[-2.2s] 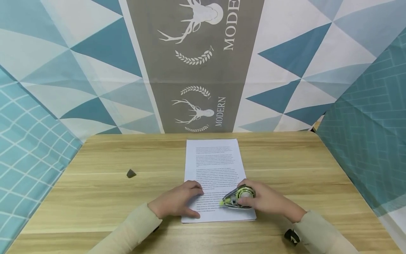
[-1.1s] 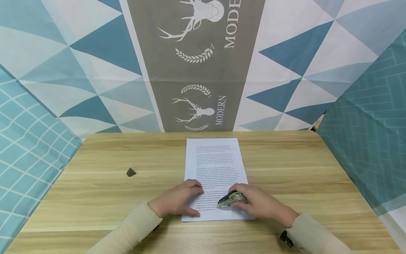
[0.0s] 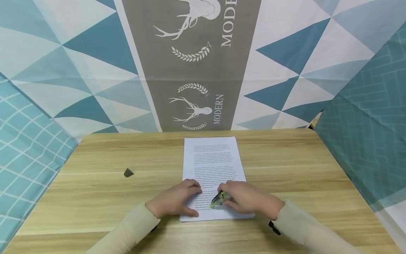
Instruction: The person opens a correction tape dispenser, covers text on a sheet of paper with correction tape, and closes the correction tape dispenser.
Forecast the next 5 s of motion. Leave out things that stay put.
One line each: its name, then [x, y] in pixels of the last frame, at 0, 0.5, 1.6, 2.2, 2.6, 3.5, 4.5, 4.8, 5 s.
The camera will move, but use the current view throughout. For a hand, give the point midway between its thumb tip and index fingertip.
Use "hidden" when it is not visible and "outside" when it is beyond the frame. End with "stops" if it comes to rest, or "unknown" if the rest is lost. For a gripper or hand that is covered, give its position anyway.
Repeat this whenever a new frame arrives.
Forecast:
green and grey correction tape dispenser: [221, 199] [224, 199] [234, 199] [239, 193] [241, 187] [239, 178] [236, 167] [234, 165] [233, 165]
right hand: [218, 201] [223, 201] [231, 202] [234, 196] [236, 189] [234, 180] [231, 169] [230, 167] [228, 167]

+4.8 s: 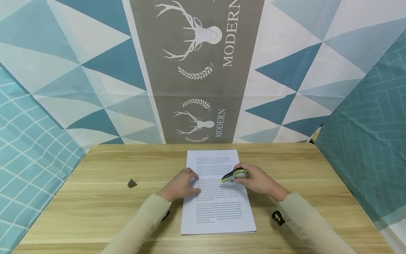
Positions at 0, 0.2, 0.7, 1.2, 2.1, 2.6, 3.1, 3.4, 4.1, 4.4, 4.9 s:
green and grey correction tape dispenser: [235, 176] [234, 176] [228, 177] [226, 179] [220, 180] [216, 180] [215, 181] [215, 181] [217, 181] stops
right hand: [231, 178] [230, 177] [222, 180] [220, 181] [214, 183] [210, 183] [209, 183] [209, 183] [212, 183] stops

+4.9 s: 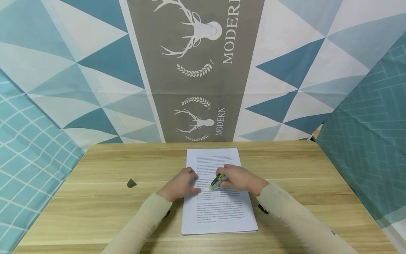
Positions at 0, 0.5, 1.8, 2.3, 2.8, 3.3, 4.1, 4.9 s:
green and grey correction tape dispenser: [219, 181] [221, 181] [226, 181] [226, 181] [226, 182] [227, 182] [234, 180] [242, 184]
left hand: [195, 186] [195, 187] [195, 187] [195, 187] [195, 187] [195, 187] [194, 189] [150, 181]
right hand: [215, 184] [217, 184] [221, 185] [222, 185] [223, 185] [224, 184] [229, 183] [236, 182]

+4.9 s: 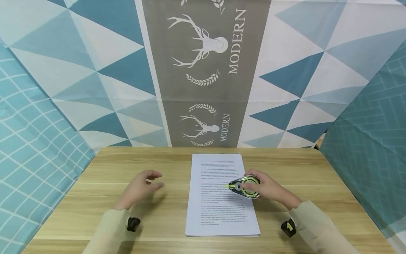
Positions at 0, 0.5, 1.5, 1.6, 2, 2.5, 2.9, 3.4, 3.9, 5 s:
green and grey correction tape dispenser: [245, 187] [249, 191] [250, 193] [250, 193] [250, 193] [249, 194] [250, 194] [250, 194] [249, 193] [245, 193]
small dark translucent cap: [139, 184] [139, 184] [139, 183] [140, 184] [144, 185] [158, 188] [163, 188] [168, 191] [175, 191] [184, 192]
left hand: [158, 181] [137, 185] [132, 187] [132, 188] [137, 188] [153, 191] [158, 192] [162, 194] [169, 195] [178, 196]

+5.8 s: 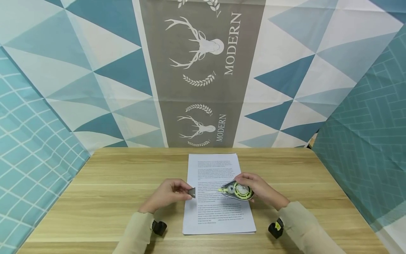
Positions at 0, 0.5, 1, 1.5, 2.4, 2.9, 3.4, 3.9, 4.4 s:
green and grey correction tape dispenser: [237, 190] [235, 191] [234, 191] [232, 191] [228, 191] [227, 191] stops
small dark translucent cap: [192, 192] [196, 192] [200, 192] [201, 192] [205, 193] stops
left hand: [187, 196] [191, 196] [195, 197] [196, 197] [201, 197] stops
right hand: [232, 182] [230, 184] [228, 183] [227, 183] [223, 183] stops

